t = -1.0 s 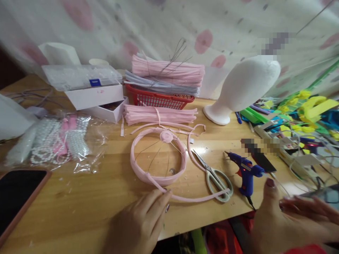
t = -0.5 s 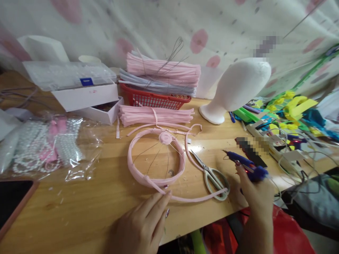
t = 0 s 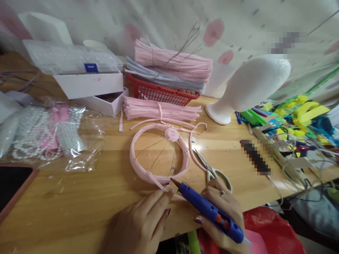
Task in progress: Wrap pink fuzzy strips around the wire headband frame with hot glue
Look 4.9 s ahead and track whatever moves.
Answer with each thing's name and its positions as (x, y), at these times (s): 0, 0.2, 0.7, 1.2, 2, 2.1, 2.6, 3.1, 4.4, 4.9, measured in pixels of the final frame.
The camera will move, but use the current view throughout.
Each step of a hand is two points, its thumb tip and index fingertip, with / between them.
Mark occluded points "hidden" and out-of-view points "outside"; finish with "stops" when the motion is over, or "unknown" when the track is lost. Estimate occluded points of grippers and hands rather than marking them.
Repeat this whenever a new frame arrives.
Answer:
blue hot glue gun: (209, 210) (207, 211) (206, 208) (205, 208) (204, 207) (204, 208) (204, 207) stops
right hand: (193, 215)/(198, 208) (191, 216)/(194, 208) (190, 211)/(195, 206) stops

